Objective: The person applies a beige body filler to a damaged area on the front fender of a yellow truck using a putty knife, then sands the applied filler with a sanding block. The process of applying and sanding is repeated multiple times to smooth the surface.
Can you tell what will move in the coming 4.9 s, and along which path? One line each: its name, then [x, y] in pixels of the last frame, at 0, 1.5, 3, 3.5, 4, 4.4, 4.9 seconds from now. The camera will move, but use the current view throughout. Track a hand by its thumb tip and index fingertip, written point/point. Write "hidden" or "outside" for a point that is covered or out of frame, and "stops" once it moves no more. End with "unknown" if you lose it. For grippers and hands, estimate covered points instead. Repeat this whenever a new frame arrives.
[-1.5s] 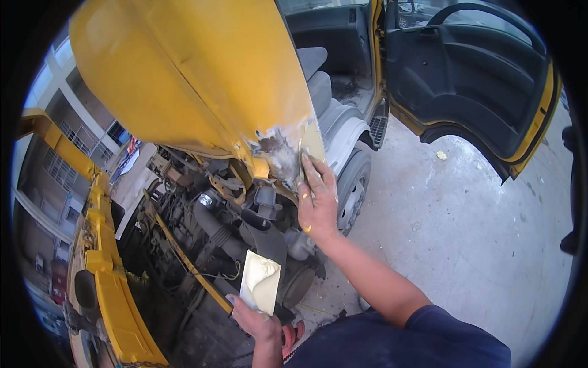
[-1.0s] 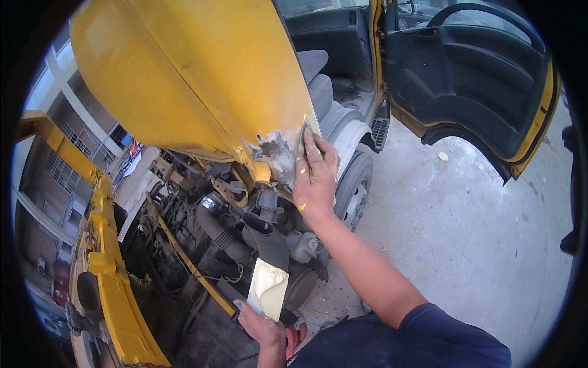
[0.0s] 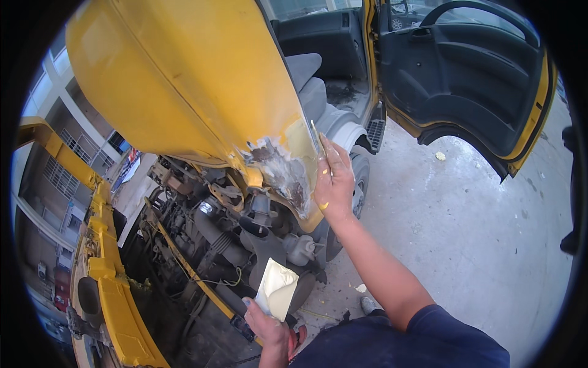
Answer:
flat rectangular metal spreader: [316, 142] [316, 154] [318, 206] [315, 202] [330, 194] [320, 173] [305, 133]
wide putty knife with beige filler: [277, 290] [273, 299] [274, 302] [274, 301] [277, 302] [269, 305] [276, 301]
left hand: [241, 300]/[267, 286] [239, 308]/[262, 296] [241, 311]/[265, 299] [242, 309]/[265, 298] [243, 310]/[267, 300] [237, 316]/[262, 302] [245, 312]/[267, 298]
right hand: [322, 158]/[322, 137] [317, 165]/[318, 147] [319, 214]/[318, 197] [311, 213]/[316, 194] [330, 194]/[330, 186] [315, 165]/[324, 156] [292, 123]/[310, 114]

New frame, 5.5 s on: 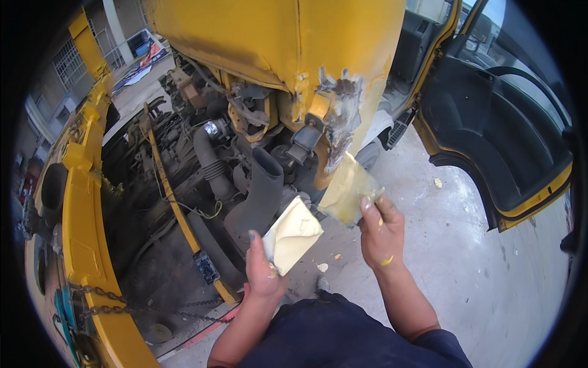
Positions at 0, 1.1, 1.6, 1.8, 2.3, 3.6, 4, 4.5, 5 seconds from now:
flat rectangular metal spreader: [350, 191] [377, 184] [362, 81] [356, 77] [376, 82] [361, 68] [337, 57] [335, 67] [331, 66]
wide putty knife with beige filler: [293, 236] [292, 212] [288, 218] [282, 220] [280, 225] [267, 232] [270, 234] stops
left hand: [249, 233]/[277, 219] [251, 222]/[276, 205] [250, 227]/[275, 213] [245, 229]/[271, 215] [244, 231]/[269, 221] [235, 239]/[257, 228] [238, 241]/[260, 229] stops
right hand: [360, 203]/[356, 188] [389, 202]/[368, 197] [383, 108]/[359, 105] [375, 105]/[349, 104] [398, 116]/[360, 109] [381, 97]/[351, 88] [356, 81]/[326, 73] [352, 87]/[327, 82] [352, 84]/[324, 82]

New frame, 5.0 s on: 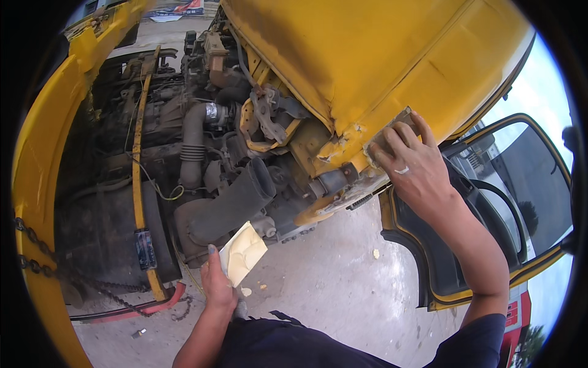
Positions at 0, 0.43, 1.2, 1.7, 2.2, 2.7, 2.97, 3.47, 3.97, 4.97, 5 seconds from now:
flat rectangular metal spreader: [391, 136] [404, 148] [392, 146] [402, 166] [415, 175] [421, 176] [411, 156] [416, 168] [406, 158] [417, 167] [419, 167]
wide putty knife with beige filler: [243, 253] [245, 255] [245, 258] [242, 257] [239, 256] [239, 259] [242, 255] [263, 267] [267, 274] [265, 262] [265, 262]
left hand: [209, 246]/[232, 245] [212, 246]/[234, 246] [214, 248]/[236, 248] [211, 247]/[233, 247] [208, 246]/[229, 249] [208, 249]/[228, 248] [210, 250]/[230, 246] [234, 270]/[250, 262] [238, 279]/[253, 269] [235, 256]/[253, 255] [235, 256]/[253, 255]
right hand: [397, 159]/[378, 145] [407, 179]/[391, 160] [393, 173]/[377, 158] [403, 194]/[389, 179] [411, 200]/[394, 183] [418, 193]/[404, 184] [407, 177]/[392, 172] [409, 183]/[402, 183] [404, 173]/[394, 170] [412, 192]/[403, 177] [414, 194]/[405, 178]

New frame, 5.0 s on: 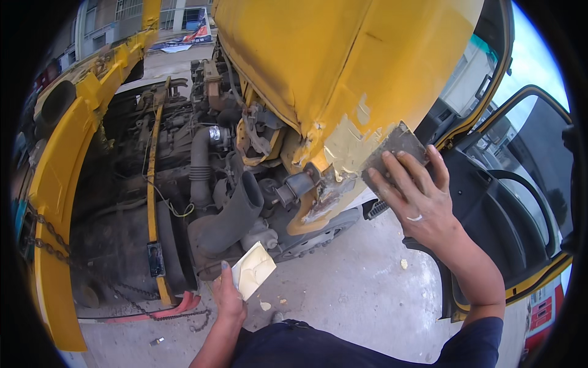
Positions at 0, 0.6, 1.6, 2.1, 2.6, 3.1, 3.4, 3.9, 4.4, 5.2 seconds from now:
flat rectangular metal spreader: [394, 157] [396, 151] [353, 169] [369, 188] [351, 171] [363, 227] [332, 246] [344, 259] [342, 257] [341, 183]
wide putty knife with beige filler: [253, 270] [254, 267] [257, 267] [255, 267] [256, 270] [263, 258] [282, 261] [299, 262] [273, 251] [243, 264]
left hand: [222, 262]/[243, 263] [224, 258]/[243, 263] [228, 255]/[246, 262] [226, 254]/[244, 261] [228, 255]/[246, 263] [229, 244]/[253, 249] [243, 247]/[273, 247] [260, 254]/[286, 255] [239, 248]/[262, 245] [211, 255]/[236, 256]
right hand: [394, 189]/[377, 172] [398, 184]/[370, 165] [358, 198]/[341, 179] [369, 216]/[353, 197] [354, 202]/[338, 182] [373, 252]/[360, 228] [331, 266]/[331, 251] [348, 279]/[344, 259] [351, 277]/[331, 265] [346, 212]/[330, 198]

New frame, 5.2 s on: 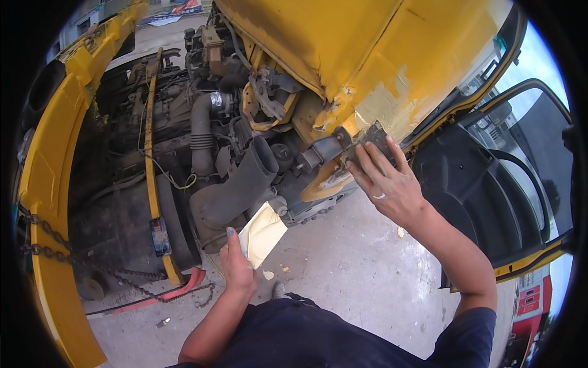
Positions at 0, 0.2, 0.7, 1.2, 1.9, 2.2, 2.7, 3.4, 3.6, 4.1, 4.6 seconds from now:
flat rectangular metal spreader: [366, 149] [367, 148] [385, 175] [378, 178] [373, 163] [342, 168] [376, 156] [318, 223] [295, 240] [371, 183] [365, 155]
wide putty knife with beige filler: [262, 235] [261, 236] [255, 239] [249, 243] [215, 212] [208, 209] [226, 208] [277, 215] [290, 214] [244, 195] [238, 206]
left hand: [227, 228]/[253, 226] [226, 229]/[251, 227] [220, 233]/[245, 230] [214, 237]/[236, 233] [183, 199]/[208, 201] [178, 193]/[202, 194] [195, 190]/[223, 194] [244, 195]/[266, 208] [263, 201]/[277, 215] [204, 177]/[235, 182] [201, 185]/[231, 193]
right hand: [370, 178]/[354, 164] [368, 176]/[353, 161] [384, 199]/[363, 185] [373, 193]/[382, 175] [358, 170]/[377, 160] [328, 171]/[354, 160] [367, 165]/[381, 155] [320, 249]/[325, 224] [296, 264]/[289, 241] [371, 190]/[374, 180] [351, 167]/[370, 155]

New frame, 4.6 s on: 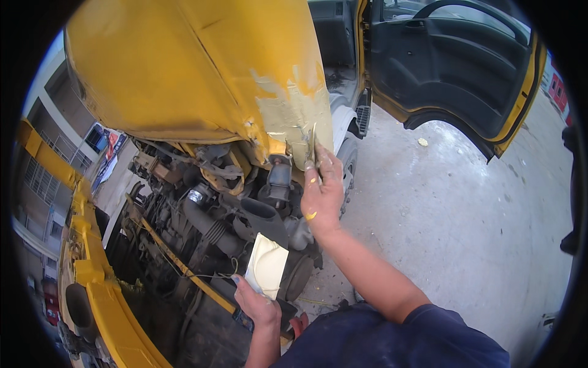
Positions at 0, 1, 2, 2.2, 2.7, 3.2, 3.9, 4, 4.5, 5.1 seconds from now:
flat rectangular metal spreader: [311, 147] [338, 165] [314, 168] [304, 194] [339, 241] [324, 260] [325, 187] [322, 186] [336, 188] [322, 173]
wide putty knife with beige filler: [266, 266] [267, 270] [270, 268] [271, 263] [296, 254] [304, 241] [264, 260] [265, 260] [266, 259] [271, 258]
left hand: [230, 277]/[255, 261] [232, 279]/[256, 266] [235, 278]/[259, 264] [234, 272]/[260, 259] [267, 269]/[287, 258] [282, 249]/[299, 240] [232, 278]/[252, 257] [231, 278]/[251, 259] [233, 276]/[258, 260] [240, 274]/[266, 258]
right hand: [311, 167]/[316, 143] [338, 173]/[340, 157] [312, 188]/[315, 167] [312, 211]/[311, 192] [348, 247]/[341, 234] [340, 272]/[322, 263] [327, 186]/[330, 177] [322, 184]/[327, 173] [342, 183]/[345, 174] [323, 161]/[327, 152]

